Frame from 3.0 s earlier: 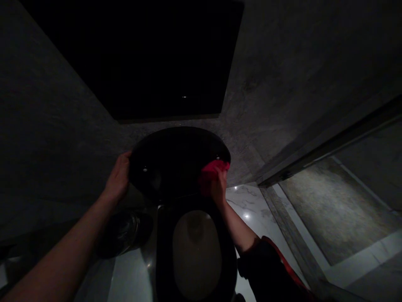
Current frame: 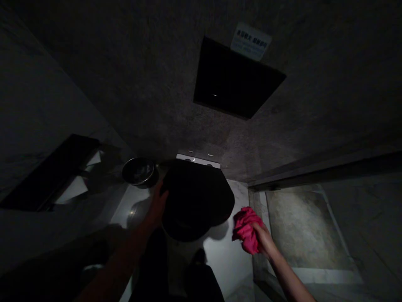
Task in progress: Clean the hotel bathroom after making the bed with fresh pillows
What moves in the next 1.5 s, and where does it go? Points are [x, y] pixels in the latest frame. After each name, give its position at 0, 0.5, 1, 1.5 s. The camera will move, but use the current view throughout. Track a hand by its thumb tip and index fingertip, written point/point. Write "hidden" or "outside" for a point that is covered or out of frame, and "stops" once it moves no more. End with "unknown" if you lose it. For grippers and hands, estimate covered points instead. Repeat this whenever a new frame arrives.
pink cleaning cloth: [247, 229] [169, 191] [206, 175] [194, 159]
right hand: [250, 220]/[243, 220] [162, 197]/[159, 185] [205, 175]/[205, 172] [211, 161]/[210, 158]

